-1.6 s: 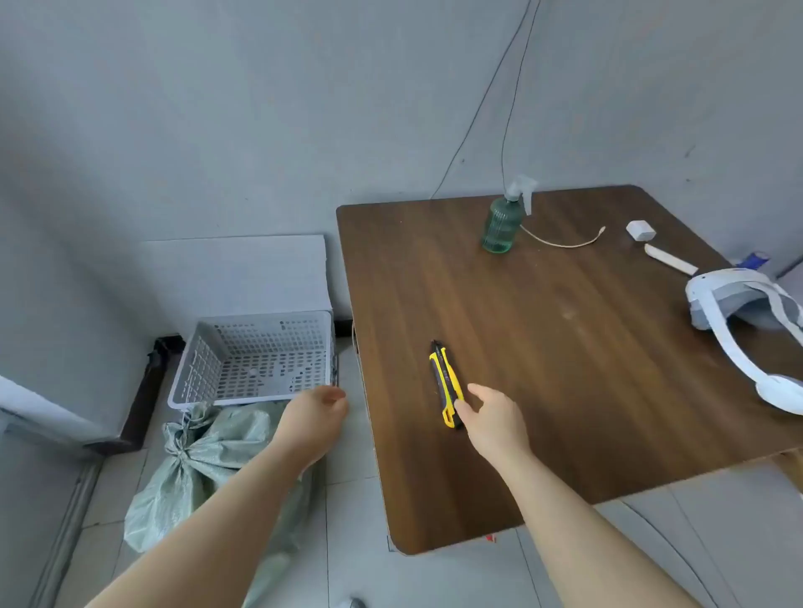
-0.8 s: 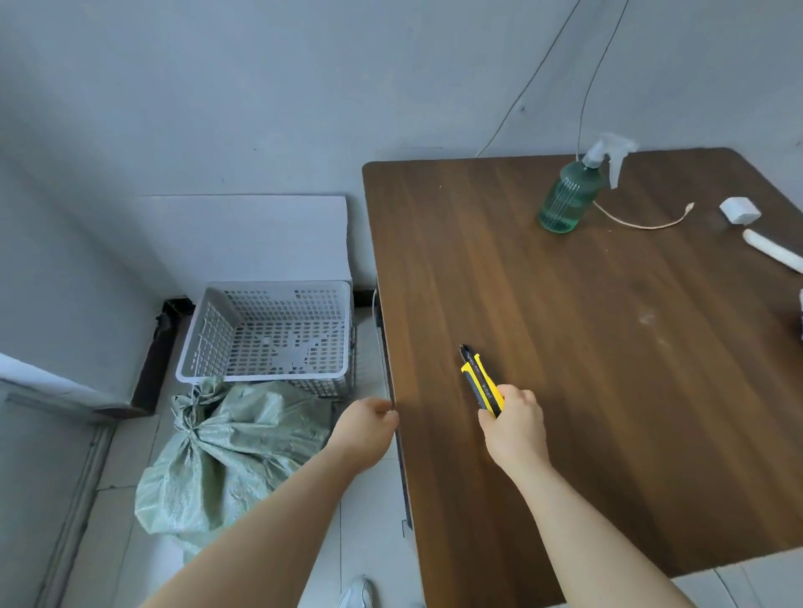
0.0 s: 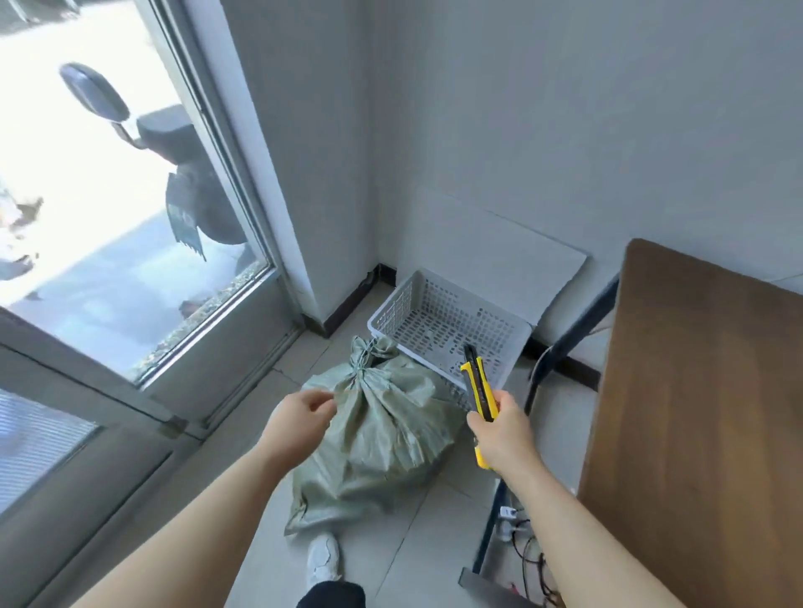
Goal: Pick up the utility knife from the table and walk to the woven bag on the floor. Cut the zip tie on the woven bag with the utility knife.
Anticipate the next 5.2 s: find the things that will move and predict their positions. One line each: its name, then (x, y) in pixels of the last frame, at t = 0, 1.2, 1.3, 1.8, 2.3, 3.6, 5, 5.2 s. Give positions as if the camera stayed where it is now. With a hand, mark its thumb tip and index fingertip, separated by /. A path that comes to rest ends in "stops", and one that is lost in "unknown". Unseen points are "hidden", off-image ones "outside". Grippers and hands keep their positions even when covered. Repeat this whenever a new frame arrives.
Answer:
yellow and black utility knife: (481, 404) (403, 378) (404, 377) (413, 364) (406, 362) (393, 365) (399, 366) (403, 370)
green woven bag: (374, 436) (378, 429) (379, 429) (377, 416) (376, 414) (376, 416) stops
left hand: (333, 404)/(343, 406) (369, 376)/(357, 384) (370, 376)/(364, 383) (360, 365)/(359, 367) (362, 365)/(367, 363) (365, 365)/(369, 365) stops
right hand: (472, 413)/(476, 406) (397, 379)/(402, 373) (398, 377)/(404, 370) (411, 369)/(411, 356) (409, 357)/(406, 370) (396, 376)/(394, 360) (400, 378)/(399, 361) (402, 381)/(403, 363)

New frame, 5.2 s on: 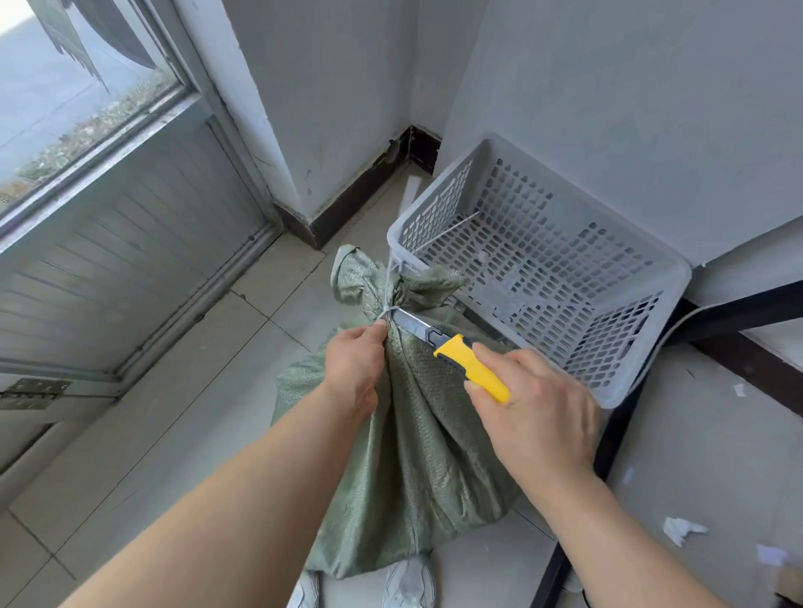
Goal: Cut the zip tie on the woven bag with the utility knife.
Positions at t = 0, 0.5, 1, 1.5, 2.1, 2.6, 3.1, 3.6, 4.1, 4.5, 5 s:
yellow and black utility knife: (476, 367) (475, 375) (473, 383) (469, 387) (475, 388) (470, 393) (467, 389) (452, 391) (455, 392) (460, 397) (477, 399)
left hand: (390, 324)/(396, 334) (388, 316)/(411, 321) (376, 329)/(400, 325) (386, 331)/(407, 330) (382, 328)/(397, 323) (379, 331)/(396, 324) (385, 332)/(403, 322) (381, 334)/(397, 320) (384, 315)/(397, 308) (382, 332)/(394, 324) (399, 330)/(405, 324)
right hand: (469, 392)/(478, 350) (470, 386)/(486, 347) (461, 399)/(476, 364) (456, 406)/(476, 373) (459, 400)/(481, 369) (458, 410)/(468, 375) (453, 405)/(466, 371) (437, 406)/(456, 372) (438, 406)/(457, 372) (444, 411)/(463, 375) (461, 412)/(478, 379)

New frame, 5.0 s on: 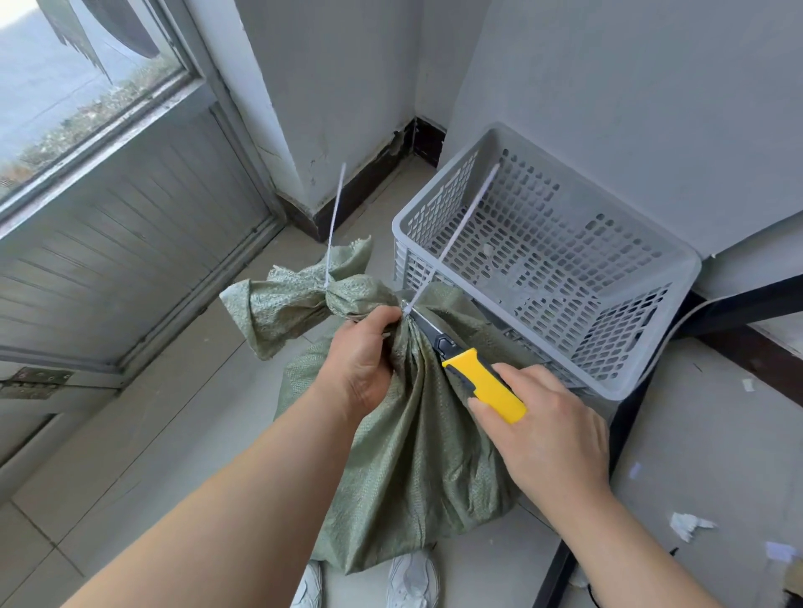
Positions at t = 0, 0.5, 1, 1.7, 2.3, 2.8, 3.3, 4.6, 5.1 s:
yellow and black utility knife: (486, 385) (486, 394) (484, 396) (497, 387) (484, 322) (559, 324) (680, 265) (512, 246) (575, 280)
green woven bag: (408, 439) (411, 444) (411, 445) (410, 443) (369, 414) (414, 433) (421, 421) (432, 426) (438, 419)
left hand: (406, 315)/(411, 310) (400, 316)/(405, 309) (401, 320)/(404, 313) (410, 309)/(411, 305) (439, 363)/(452, 348) (380, 280)/(394, 295) (389, 227)/(402, 258) (428, 253)/(436, 235) (456, 263)/(422, 215)
right hand: (469, 397)/(487, 364) (469, 412)/(486, 381) (467, 413)/(484, 382) (480, 401)/(495, 369) (463, 342)/(487, 330) (549, 338)/(567, 346) (675, 291)/(670, 271) (489, 244)/(499, 256) (550, 299)/(568, 283)

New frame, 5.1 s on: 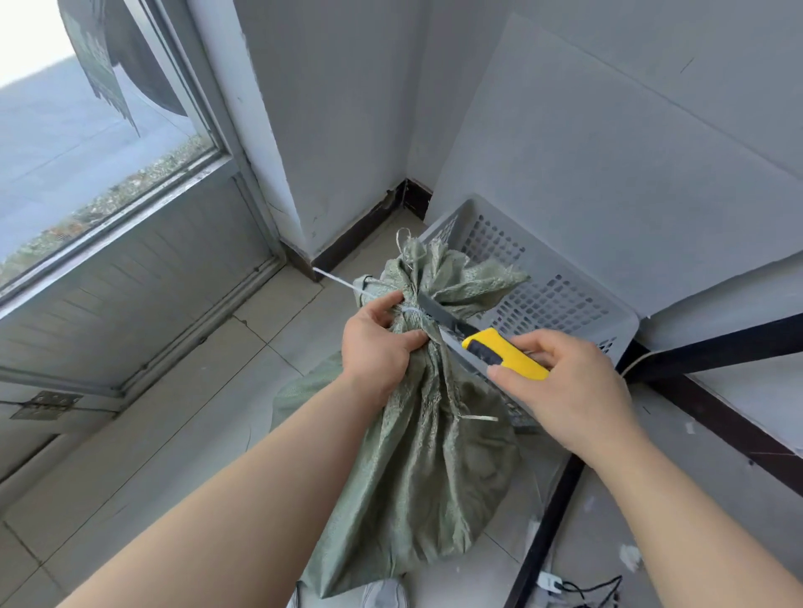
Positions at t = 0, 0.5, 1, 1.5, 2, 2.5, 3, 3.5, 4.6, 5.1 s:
yellow and black utility knife: (504, 356) (521, 373) (533, 376) (527, 380) (514, 375) (505, 370) (514, 384) (522, 384) (508, 386) (538, 333)
green woven bag: (408, 451) (420, 454) (425, 455) (425, 455) (425, 453) (420, 452) (414, 453) (417, 453) (412, 466) (394, 460)
left hand: (427, 331)/(403, 291) (445, 337)/(422, 306) (446, 336)/(423, 306) (446, 338)/(426, 307) (450, 332)/(422, 316) (423, 329)/(423, 296) (432, 341)/(434, 309) (442, 333)/(430, 323) (443, 330)/(437, 332) (368, 346)/(373, 357)
right hand: (486, 368)/(500, 357) (511, 377)/(520, 354) (518, 387)/(528, 375) (512, 385)/(522, 368) (504, 373)/(521, 344) (497, 369)/(512, 332) (504, 402)/(523, 370) (516, 401)/(535, 367) (491, 394)/(510, 366) (517, 335)/(540, 358)

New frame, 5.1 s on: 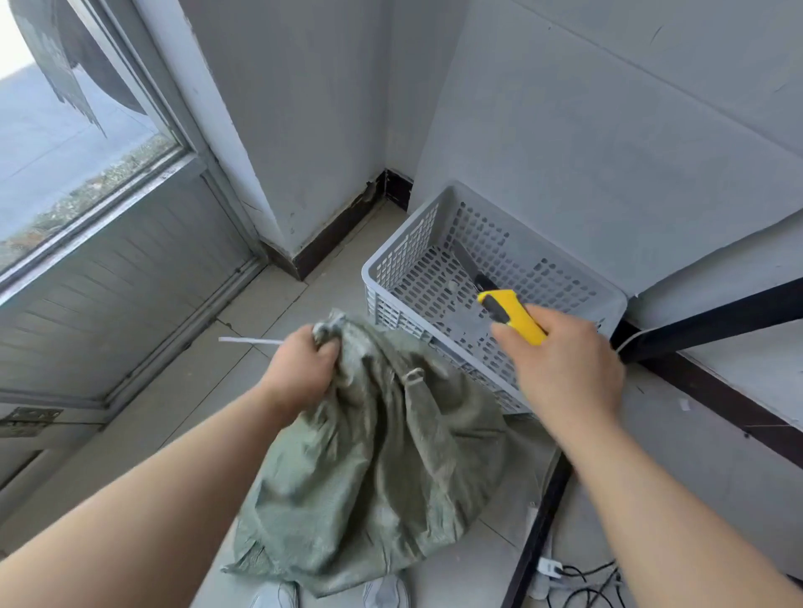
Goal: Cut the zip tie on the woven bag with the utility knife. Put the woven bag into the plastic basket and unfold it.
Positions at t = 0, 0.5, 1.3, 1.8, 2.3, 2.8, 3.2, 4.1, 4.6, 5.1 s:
yellow and black utility knife: (512, 317) (466, 362) (441, 361) (451, 351) (454, 411) (589, 397) (590, 379) (494, 439) (484, 453) (601, 383)
green woven bag: (374, 458) (373, 454) (359, 456) (358, 452) (360, 450) (394, 425) (443, 399) (379, 410) (376, 408) (395, 413)
left hand: (342, 342)/(347, 353) (373, 331)/(327, 262) (358, 360)/(320, 314) (369, 379)/(341, 351) (316, 398)/(323, 389) (368, 321)/(386, 283) (432, 285)/(419, 270) (360, 390)/(321, 329) (322, 397)/(312, 397) (331, 297)/(322, 304)
right hand: (490, 320)/(516, 343) (447, 328)/(446, 350) (429, 340)/(425, 351) (430, 359)/(439, 340) (423, 423)/(440, 419) (550, 389)/(563, 405) (558, 370)/(568, 381) (457, 443)/(479, 442) (463, 450)/(469, 457) (564, 389)/(569, 396)

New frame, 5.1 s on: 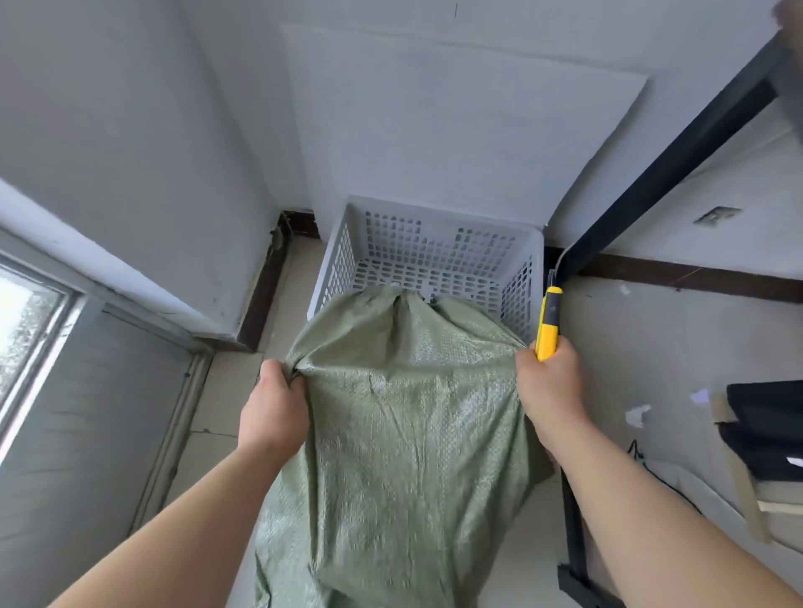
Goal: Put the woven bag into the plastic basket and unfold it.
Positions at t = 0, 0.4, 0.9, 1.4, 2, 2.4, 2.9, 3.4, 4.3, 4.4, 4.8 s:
yellow and black utility knife: (548, 332) (609, 236) (565, 216) (523, 213) (504, 222) (505, 245) (513, 216) (508, 315) (532, 307) (518, 320) (524, 286)
green woven bag: (401, 445) (425, 366) (437, 320) (430, 301) (441, 305) (431, 311) (433, 314) (424, 319) (433, 295) (434, 298) (430, 290)
left hand: (294, 372)/(289, 383) (289, 229)/(276, 251) (352, 202)/(345, 213) (413, 227)/(383, 212) (382, 220)/(376, 208) (390, 218)/(369, 208) (363, 278)/(362, 278) (348, 267)/(345, 271) (366, 255)/(352, 257) (367, 250)/(352, 252) (361, 272)/(343, 263)
right hand: (525, 350)/(531, 356) (569, 269)/(590, 273) (544, 231)/(546, 233) (506, 223)/(511, 223) (475, 250)/(497, 241) (491, 272)/(501, 258) (490, 238)/(507, 234) (466, 345)/(498, 331) (493, 339)/(520, 317) (494, 352)/(522, 327) (522, 302)/(532, 297)

